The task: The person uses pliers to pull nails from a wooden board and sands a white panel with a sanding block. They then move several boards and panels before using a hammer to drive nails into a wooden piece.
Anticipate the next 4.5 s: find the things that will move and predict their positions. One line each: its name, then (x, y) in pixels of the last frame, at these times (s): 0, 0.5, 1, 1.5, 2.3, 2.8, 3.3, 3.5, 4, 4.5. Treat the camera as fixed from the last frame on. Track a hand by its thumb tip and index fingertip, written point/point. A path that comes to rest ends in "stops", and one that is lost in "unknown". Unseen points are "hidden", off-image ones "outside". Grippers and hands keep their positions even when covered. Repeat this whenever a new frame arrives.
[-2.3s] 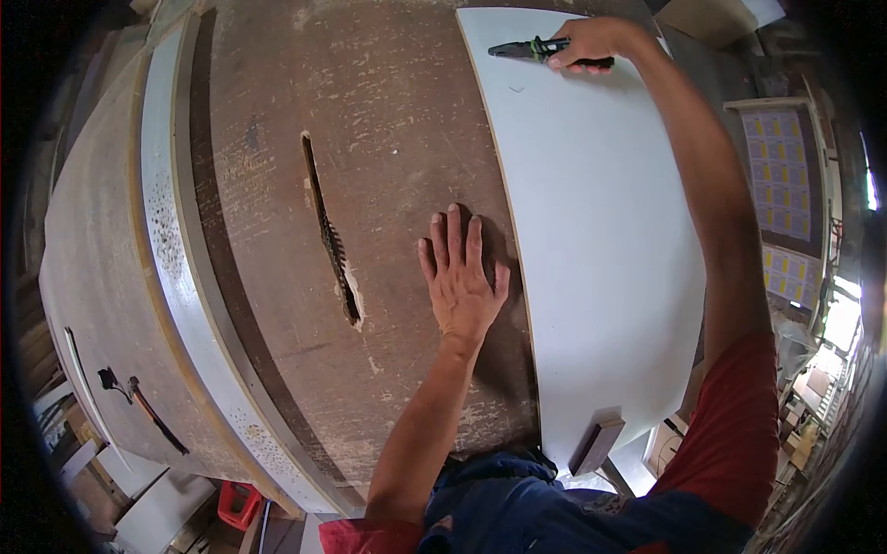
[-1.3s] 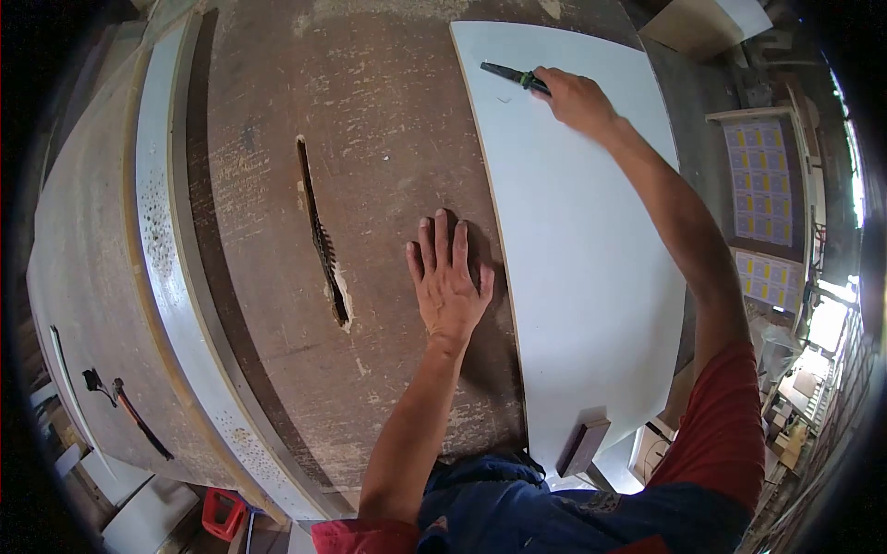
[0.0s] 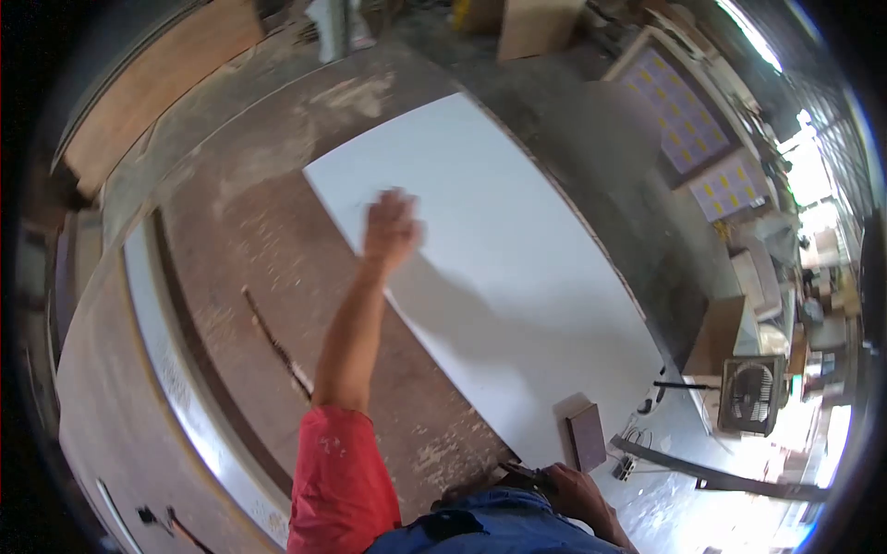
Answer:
green and black handled snips: (534, 479) (584, 530) (562, 500) (577, 508) outside outside outside outside outside hidden
reddish-brown sanding block: (586, 436) (586, 436) (586, 436) (586, 436) (584, 441) (578, 360) outside outside outside (138, 538)
left hand: (410, 220)/(406, 194) (346, 191)/(328, 179) (468, 354)/(460, 330) (546, 445)/(551, 422) outside outside outside outside outside unknown
right hand: (544, 488)/(544, 472) (574, 535)/(571, 535) (557, 506)/(554, 506) (573, 514)/(575, 511) (592, 507)/(606, 488) (570, 411)/(569, 398) outside outside outside outside

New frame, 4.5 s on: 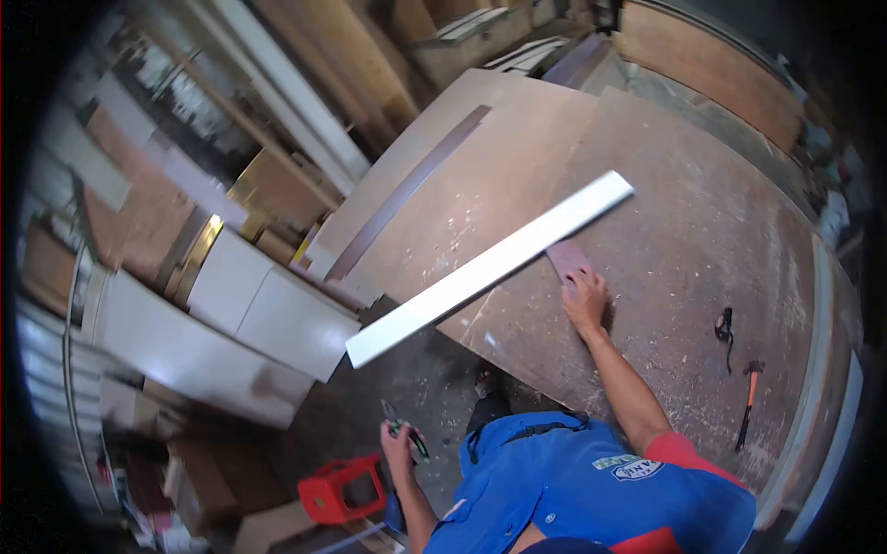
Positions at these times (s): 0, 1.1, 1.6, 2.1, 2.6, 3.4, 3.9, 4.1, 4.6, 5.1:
green and black handled snips: (398, 425) (434, 236) hidden hidden hidden hidden hidden hidden (430, 251) (430, 251)
reddish-brown sanding block: (570, 262) (546, 269) stops
left hand: (407, 421)/(399, 417) (453, 237)/(436, 224) (615, 383)/(632, 370) (621, 491)/(631, 493) outside unknown
right hand: (566, 288)/(570, 272) (600, 371)/(620, 365) (606, 386)/(622, 378) (624, 528)/(626, 525) outside outside outside outside (721, 550)/(719, 549) (685, 548)/(685, 548)

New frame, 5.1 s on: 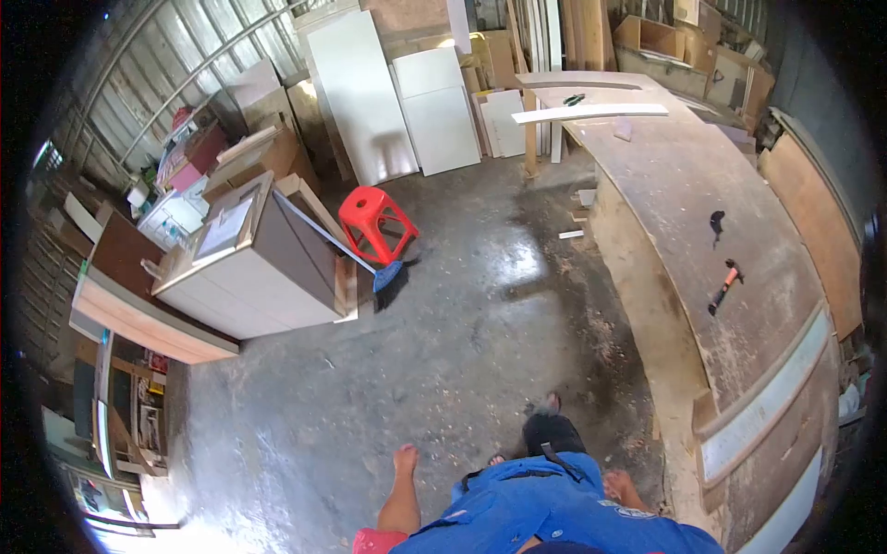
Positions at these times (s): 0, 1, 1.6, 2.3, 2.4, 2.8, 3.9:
glossy white rectangular panel: (428, 79) (428, 79) (428, 79) (428, 79) (428, 79) (432, 71) outside
left hand: (415, 446)/(416, 446) (413, 249)/(413, 253) (413, 117)/(413, 119) (428, 58)/(425, 53) (429, 58)/(425, 53) (431, 48)/(428, 49) (451, 64)/(456, 70)
right hand: (605, 472)/(605, 475) (506, 182)/(511, 187) (491, 166)/(491, 171) (477, 124)/(477, 128) (477, 121)/(478, 126) (468, 74)/(473, 75) outside

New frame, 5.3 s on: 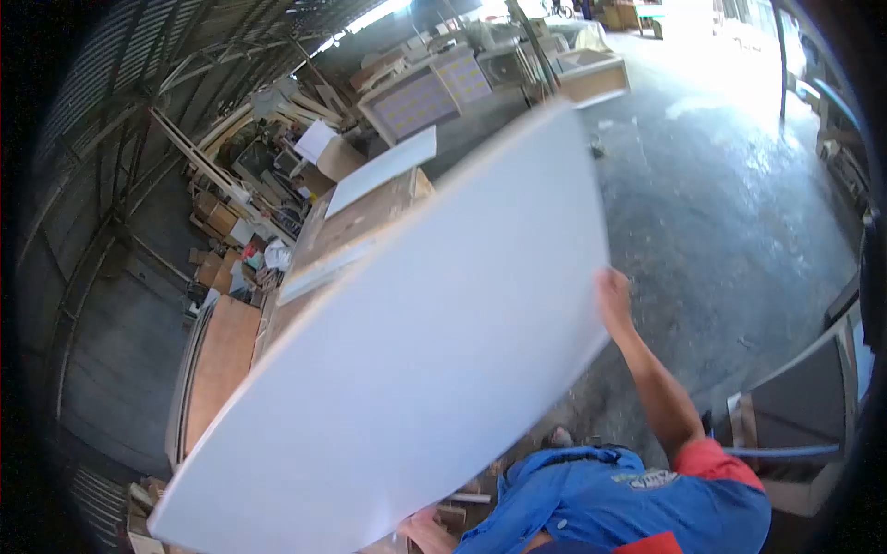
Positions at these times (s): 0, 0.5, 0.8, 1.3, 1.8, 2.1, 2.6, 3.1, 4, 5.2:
glossy white rectangular panel: (416, 360) (488, 214) (493, 177) (468, 156) (403, 155) (403, 170) (395, 175) (388, 179) (400, 170) (395, 174)
left hand: (398, 487)/(400, 470) (432, 279)/(438, 270) (445, 207)/(453, 199) (423, 161)/(429, 163) (377, 162)/(379, 165) (391, 177)/(387, 190) (386, 185)/(377, 193) (376, 188)/(373, 194) (431, 161)/(427, 168) (431, 156)/(425, 162)
right hand: (597, 268)/(589, 278) (671, 225)/(666, 229) (641, 190)/(644, 197) (571, 145)/(577, 155) (473, 121)/(475, 131) (456, 133)/(462, 139) (438, 138)/(442, 141) (426, 142)/(430, 147) (428, 129)/(429, 130) (435, 131)/(432, 131)

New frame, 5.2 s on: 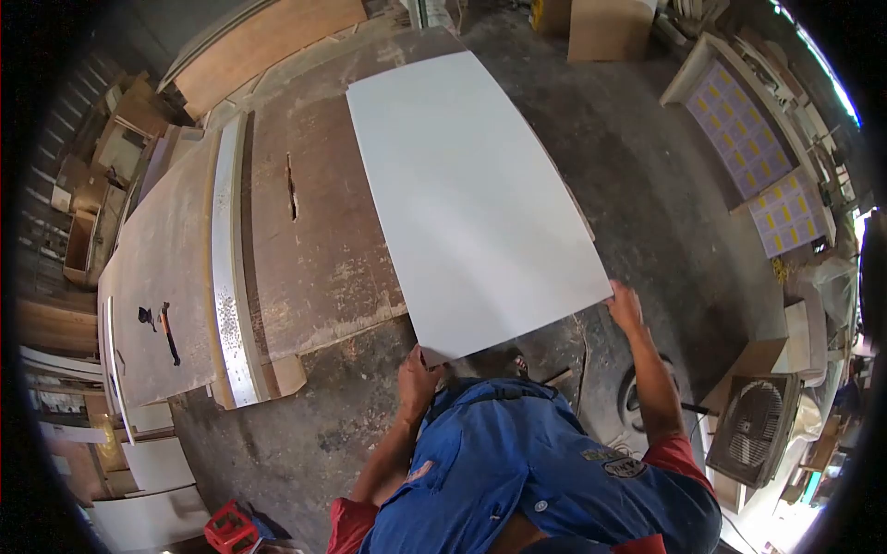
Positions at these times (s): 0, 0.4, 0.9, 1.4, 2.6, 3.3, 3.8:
glossy white rectangular panel: (471, 208) (469, 201) (469, 203) (466, 198) (463, 204) (486, 220) (487, 217)
right hand: (608, 293)/(610, 282) (607, 290)/(609, 282) (601, 267)/(604, 270) (599, 248)/(602, 255) (598, 248)/(602, 256) (606, 295)/(604, 268) (607, 290)/(604, 268)

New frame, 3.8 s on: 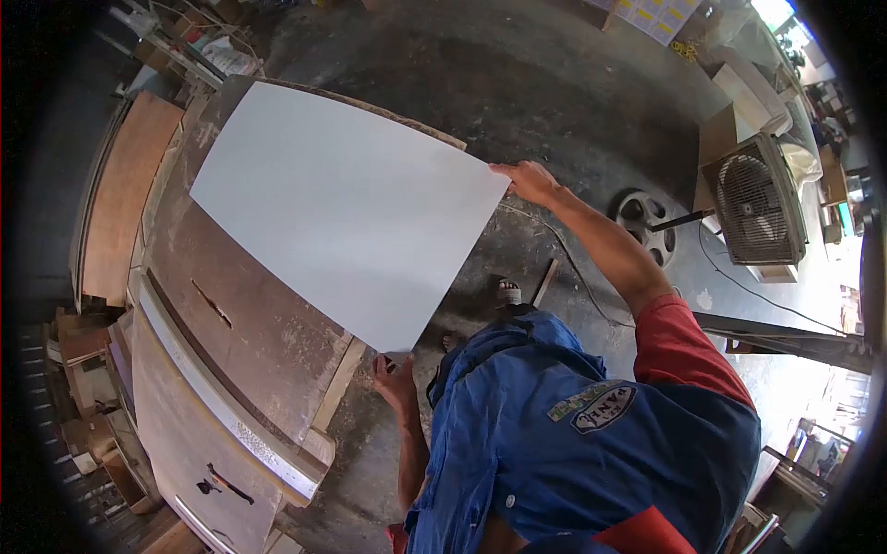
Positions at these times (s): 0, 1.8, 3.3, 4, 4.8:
glossy white rectangular panel: (349, 208) (303, 153) (262, 135) (234, 147) (228, 161)
left hand: (410, 355)/(388, 348) (333, 105)/(314, 104) (314, 97)/(301, 105) (293, 95)/(289, 111) (286, 94)/(284, 111)
right hand: (510, 180)/(490, 164) (591, 115)/(594, 116) (247, 98)/(246, 102) (204, 160)/(203, 171) (198, 174)/(194, 183)

